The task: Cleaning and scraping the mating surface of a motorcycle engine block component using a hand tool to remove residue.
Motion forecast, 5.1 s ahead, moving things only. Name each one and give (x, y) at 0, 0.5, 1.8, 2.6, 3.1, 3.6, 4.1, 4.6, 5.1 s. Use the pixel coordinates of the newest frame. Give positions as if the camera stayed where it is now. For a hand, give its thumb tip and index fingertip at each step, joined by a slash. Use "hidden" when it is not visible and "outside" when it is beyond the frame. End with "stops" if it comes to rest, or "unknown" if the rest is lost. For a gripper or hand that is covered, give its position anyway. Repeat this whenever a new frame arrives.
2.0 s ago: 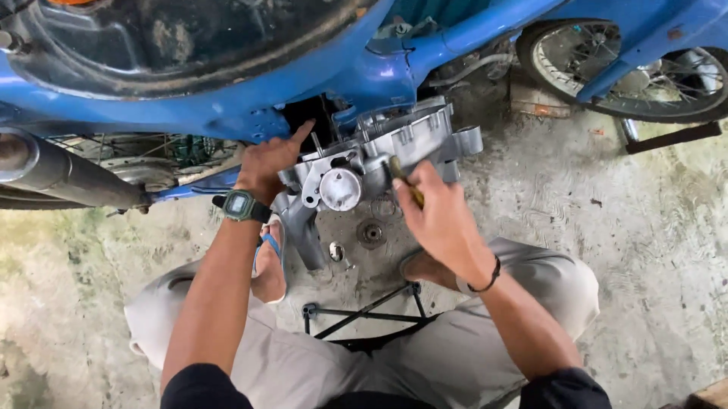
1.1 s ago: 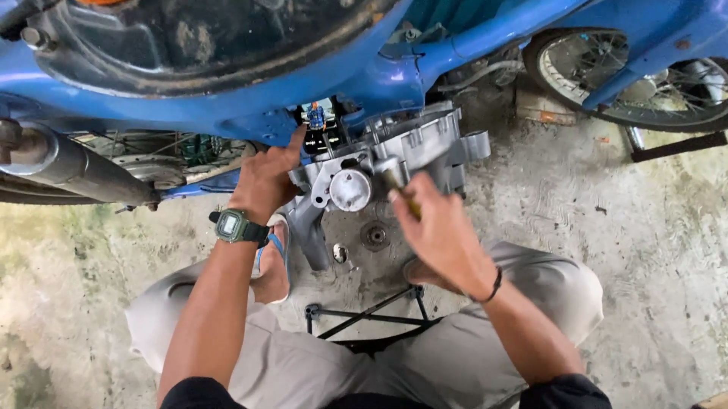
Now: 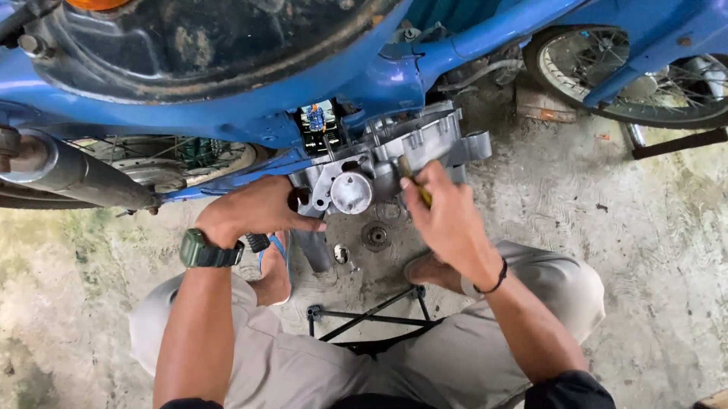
yellow-handled wire brush: (419, 189) (418, 192) (409, 197) (414, 193) (402, 199) (397, 208) (389, 213) (408, 196) (406, 202)
left hand: (322, 220)/(298, 212) (335, 204)/(302, 164) (336, 209)/(303, 165) (337, 211)/(303, 173) stops
right hand: (404, 185)/(415, 196) (409, 187)/(422, 198) (395, 192)/(409, 202) (399, 189)/(414, 200) (383, 199)/(398, 203) (387, 212)/(399, 217) (380, 220)/(398, 226) (399, 201)/(410, 214) (395, 202)/(409, 208)

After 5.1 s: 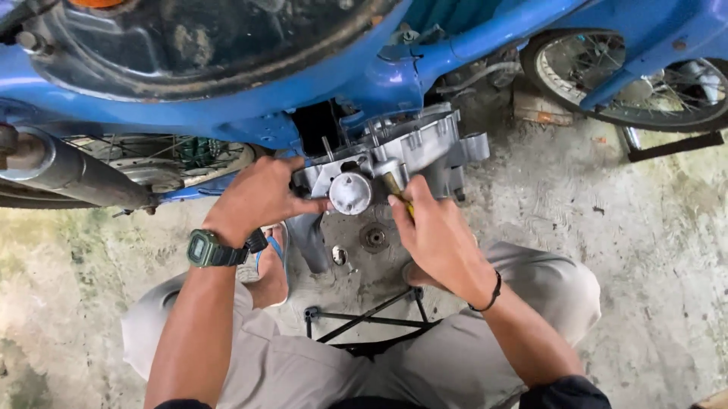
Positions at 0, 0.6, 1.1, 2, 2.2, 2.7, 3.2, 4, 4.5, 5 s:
yellow-handled wire brush: (405, 201) (415, 190) (403, 197) (408, 196) (418, 190) (415, 191) (414, 193) (419, 188) (424, 176) (422, 179)
right hand: (394, 201)/(408, 207) (399, 189)/(411, 196) (386, 199)/(399, 208) (389, 194)/(403, 201) (404, 187)/(414, 193) (404, 186)/(416, 197) (396, 190)/(409, 197) (407, 182)/(417, 193) (429, 174)/(415, 177) (429, 188)/(417, 187)

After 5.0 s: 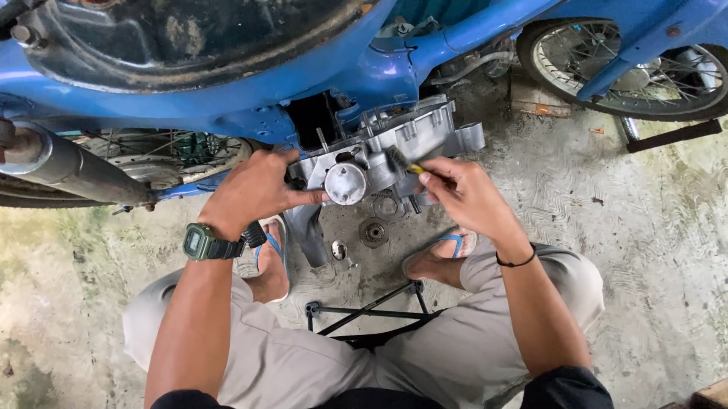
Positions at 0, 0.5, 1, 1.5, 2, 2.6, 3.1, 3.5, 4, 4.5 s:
yellow-handled wire brush: (417, 169) (429, 160) (420, 160) (405, 175) (420, 154) (417, 155) (411, 166) (419, 155) (418, 168) (410, 173)
left hand: (330, 199)/(297, 162) (330, 200)/(300, 165) (331, 200)/(301, 162) (333, 200)/(301, 159) (323, 198)/(299, 155) (347, 205)/(340, 156) (354, 201)/(342, 151) (356, 197)/(341, 152) (341, 188)/(350, 143) (347, 179)/(339, 118)
right hand: (424, 179)/(413, 178) (442, 170)/(431, 169) (441, 132)/(452, 158) (418, 146)/(437, 168) (436, 126)/(455, 154) (435, 131)/(452, 159) (426, 141)/(445, 166) (434, 129)/(454, 156) (435, 146)/(449, 169) (424, 149)/(444, 173)

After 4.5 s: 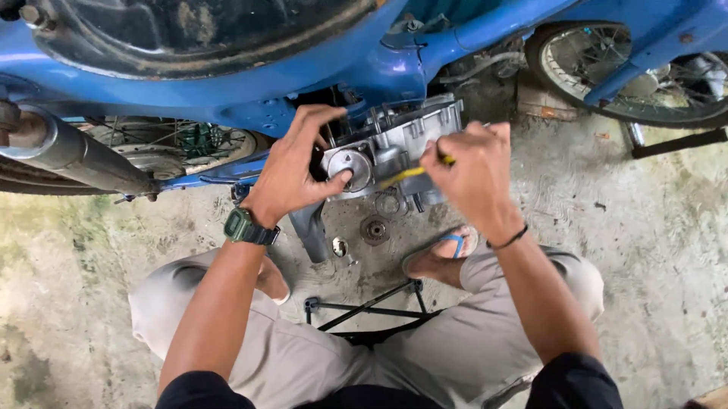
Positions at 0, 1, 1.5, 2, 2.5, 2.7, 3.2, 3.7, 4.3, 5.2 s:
yellow-handled wire brush: (415, 170) (416, 156) (422, 148) (412, 162) (410, 168) (426, 144) (418, 150) (408, 166) (418, 152) (426, 152)
left hand: (352, 175)/(346, 112) (317, 136)/(331, 145) (319, 130)/(327, 156) (321, 132)/(326, 157) (320, 132)/(327, 158) (315, 130)/(328, 158) (315, 133)/(328, 157) (316, 135)/(327, 158) (318, 136)/(327, 153) (318, 133)/(319, 164)
right hand: (430, 147)/(449, 171) (428, 136)/(448, 154) (435, 123)/(456, 145) (420, 140)/(439, 158) (418, 144)/(438, 163) (437, 127)/(457, 145) (431, 127)/(449, 147) (417, 145)/(437, 159) (429, 132)/(448, 149) (442, 129)/(460, 150)

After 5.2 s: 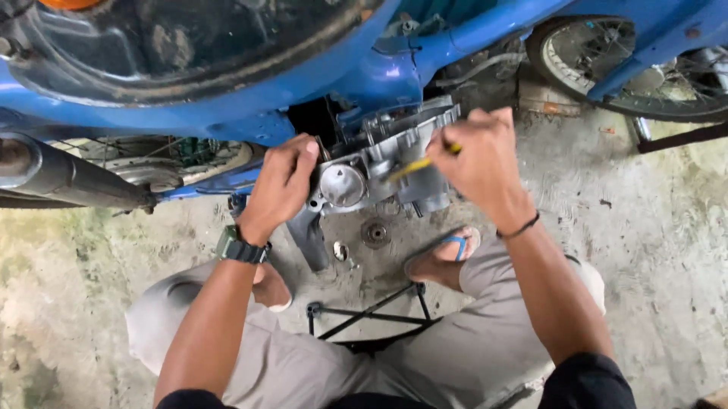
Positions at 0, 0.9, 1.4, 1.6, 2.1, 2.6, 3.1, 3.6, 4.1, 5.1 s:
yellow-handled wire brush: (421, 164) (409, 185) (418, 167) (413, 173) (399, 192) (407, 176) (416, 170) (406, 185) (408, 185) (416, 162)
right hand: (436, 140)/(455, 160) (419, 161)/(441, 182) (427, 148)/(450, 165) (423, 153)/(443, 169) (408, 164)/(429, 184) (420, 154)/(439, 169) (429, 146)/(449, 163) (416, 160)/(436, 179) (418, 163)/(439, 176) (429, 136)/(450, 157)

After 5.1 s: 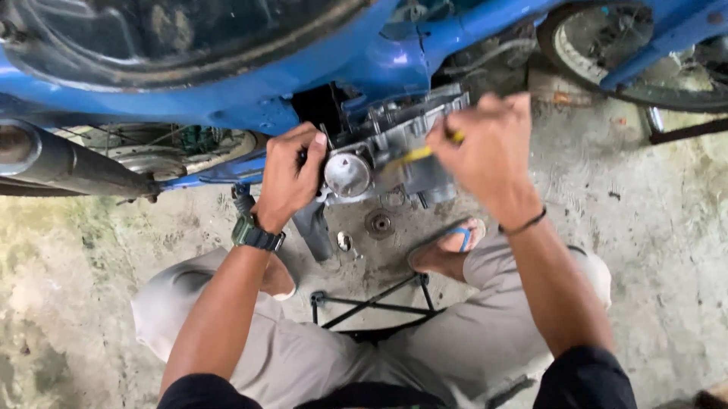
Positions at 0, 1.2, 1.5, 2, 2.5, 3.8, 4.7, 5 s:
yellow-handled wire brush: (422, 152) (417, 167) (415, 174) (417, 176) (418, 170) (413, 183) (421, 162) (426, 158)
left hand: (320, 133)/(315, 165) (347, 172)/(327, 159) (347, 173)/(329, 160) (347, 174)/(331, 162) (296, 155)/(309, 119) (283, 145)/(298, 139) (349, 211)/(322, 150) (350, 199)/(323, 150)
right hand: (436, 126)/(458, 147) (431, 139)/(452, 163) (424, 145)/(448, 166) (423, 149)/(445, 165) (428, 145)/(449, 164) (424, 159)/(443, 174) (436, 141)/(456, 161) (443, 134)/(458, 154)

